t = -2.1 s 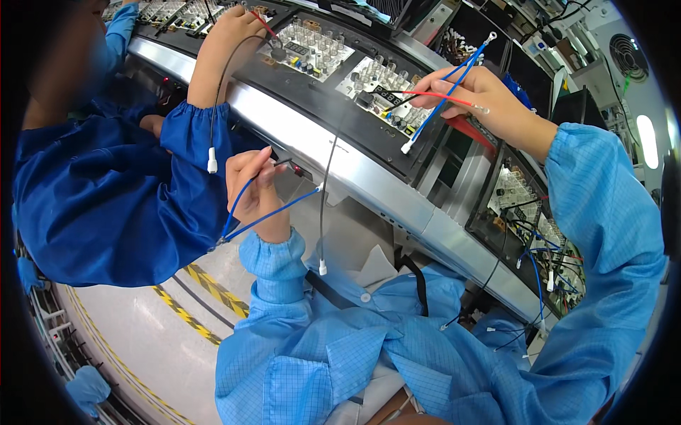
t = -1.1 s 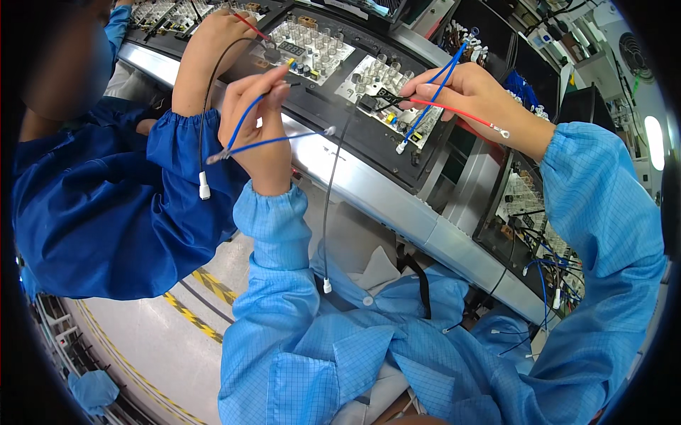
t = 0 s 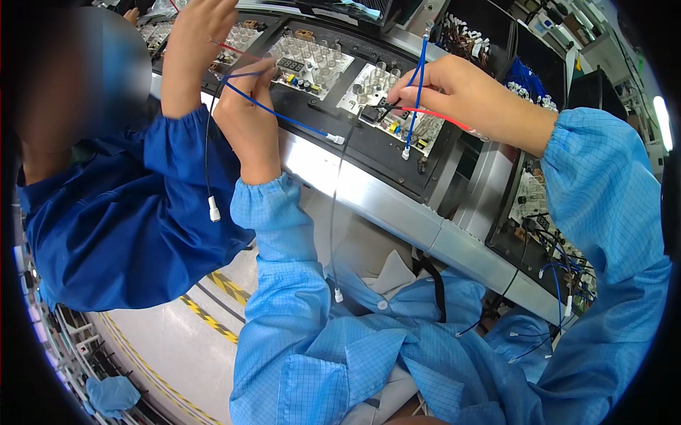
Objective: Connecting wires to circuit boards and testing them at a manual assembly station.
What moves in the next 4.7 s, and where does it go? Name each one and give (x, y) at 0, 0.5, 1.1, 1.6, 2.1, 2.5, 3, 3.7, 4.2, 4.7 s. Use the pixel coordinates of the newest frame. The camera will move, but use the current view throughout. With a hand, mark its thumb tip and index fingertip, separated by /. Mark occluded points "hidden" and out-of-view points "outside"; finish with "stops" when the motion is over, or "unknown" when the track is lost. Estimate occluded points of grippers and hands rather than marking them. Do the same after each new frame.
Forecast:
blue V-shaped double wire with ring terminal: (277, 114) (279, 108) (284, 109) (284, 100) (288, 100) (277, 109) stops
left hand: (269, 72)/(269, 62) (267, 69)/(269, 61) (268, 74)/(271, 66) (272, 69)/(274, 61) (272, 71)/(277, 60) (275, 80)/(271, 67) (264, 106)/(261, 93) (261, 105)/(263, 94) (261, 101)/(262, 93) (257, 105)/(260, 94)
right hand: (400, 97)/(396, 98) (393, 98)/(389, 98) (398, 98)/(393, 101) (396, 101)/(386, 97) (429, 79)/(413, 74) (413, 89)/(403, 82) (403, 95)/(407, 87) (407, 91)/(408, 86) (414, 92)/(414, 87) (410, 84)/(416, 84)

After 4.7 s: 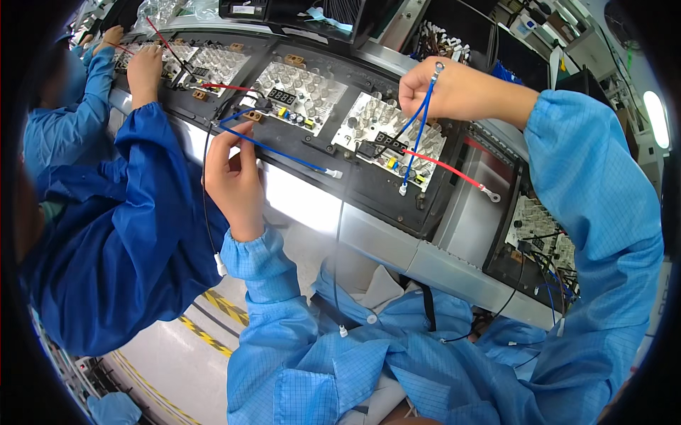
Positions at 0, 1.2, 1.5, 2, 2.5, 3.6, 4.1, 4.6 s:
blue V-shaped double wire with ring terminal: (270, 149) (250, 146) stops
small metal coil spring: hidden (425, 363) (458, 319) (435, 93) (382, 101) (380, 103) (384, 102) (383, 108)
left hand: (246, 136)/(248, 125) (429, 385)/(426, 358) (445, 347)/(447, 318) (303, 226)/(316, 221) (291, 240)/(302, 234) (289, 236)/(297, 228) stops
right hand: (410, 115)/(415, 113) (455, 374)/(450, 375) (481, 345)/(478, 332) (443, 102)/(434, 86) (408, 121)/(403, 106) (401, 129)/(399, 112) (406, 96)/(400, 85) (405, 107)/(398, 99)

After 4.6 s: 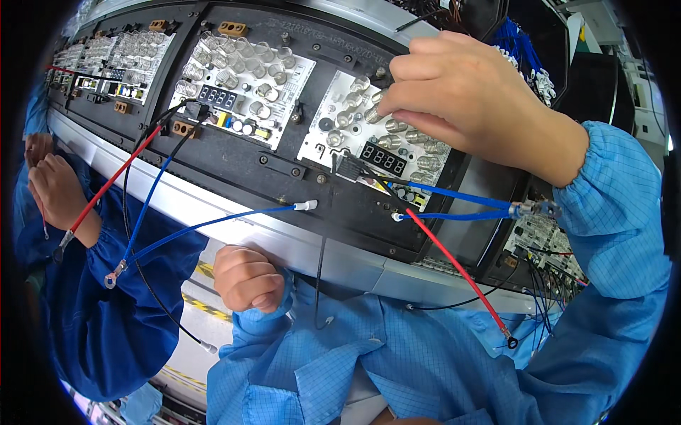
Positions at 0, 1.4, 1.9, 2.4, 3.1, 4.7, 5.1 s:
small metal coil spring: (375, 112) hidden (398, 85) (398, 85) (398, 87) (389, 90) (379, 113)
left hand: (271, 304)/(277, 275) (256, 299)/(264, 268) (254, 298)/(263, 265) (243, 282)/(255, 252) (244, 290)/(255, 252) (228, 285)/(240, 251) (226, 285)/(238, 251)
right hand: (407, 117)/(398, 107) (381, 115)/(395, 106) (436, 47)/(431, 39) (528, 108)/(520, 84) (399, 82)/(420, 73) (399, 88)/(405, 80) (394, 103)/(402, 87)

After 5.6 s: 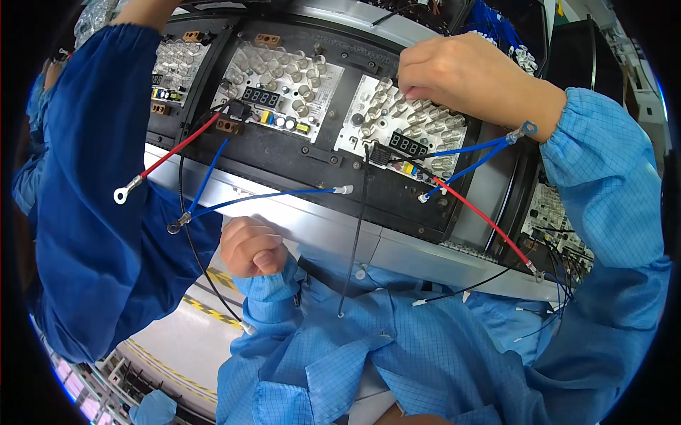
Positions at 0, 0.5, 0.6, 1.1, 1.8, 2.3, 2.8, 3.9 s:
left hand: (263, 262)/(274, 231) (263, 261)/(273, 230) (264, 261)/(274, 232) (277, 261)/(290, 234) (286, 295)/(292, 263) (239, 257)/(249, 244) (209, 240)/(224, 235) (223, 232)/(240, 232)
right hand: (411, 96)/(417, 85) (414, 94)/(422, 80) (429, 80)/(432, 67) unknown

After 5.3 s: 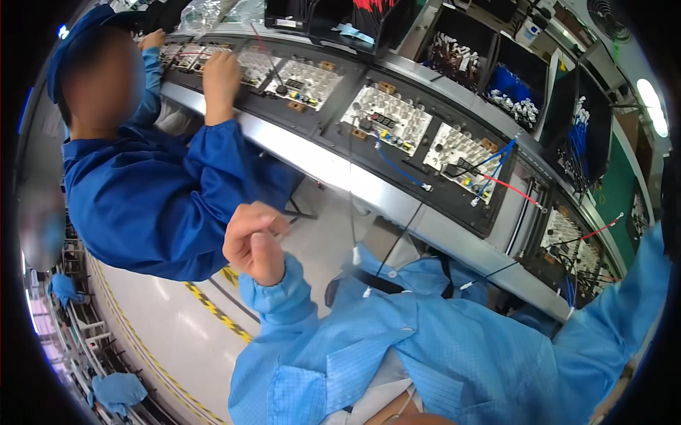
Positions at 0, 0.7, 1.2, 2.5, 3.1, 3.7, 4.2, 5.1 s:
single blue wire with white connector: hidden (538, 296) (230, 96) (338, 75) (364, 178) (373, 178) stops
single blue wire with white connector: hidden (543, 301) (565, 279) (561, 270) (502, 257) (499, 243) (498, 234) (494, 233)
left hand: (262, 230)/(273, 214) (442, 311)/(441, 293) (265, 110)/(269, 112) (378, 115)/(377, 110) (379, 107)/(369, 110) (338, 66)/(338, 89) (346, 67)/(342, 90) (344, 67)/(342, 89)

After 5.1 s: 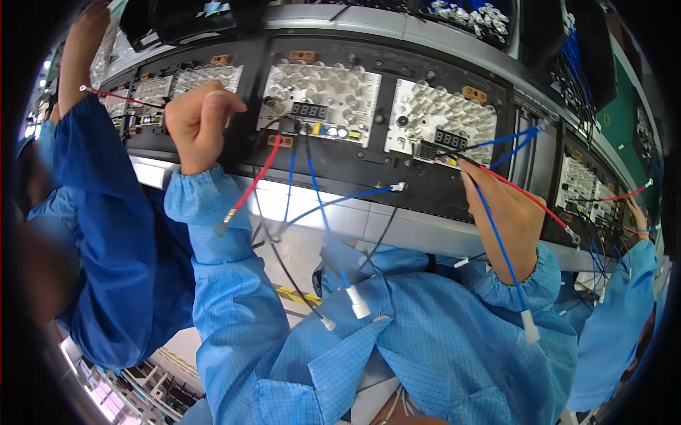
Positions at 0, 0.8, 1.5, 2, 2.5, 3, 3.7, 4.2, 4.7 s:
single blue wire with white connector: (322, 212) (322, 212) (322, 212) (322, 212) (322, 212) (376, 210) (378, 174) stops
single blue wire with white connector: (498, 236) (496, 242) (484, 254) (486, 264) (509, 248) stops
left hand: (217, 87)/(236, 107) (221, 97)/(231, 114) (201, 99)/(219, 115) (205, 101)/(216, 115) (239, 171)/(246, 158) (296, 176)/(295, 148) (304, 175)/(298, 149) (300, 169)/(296, 146) (302, 171)/(298, 141)
right hand: (465, 186)/(466, 166) (466, 186)/(466, 167) (467, 196)/(463, 172) (478, 217)/(474, 191) unknown

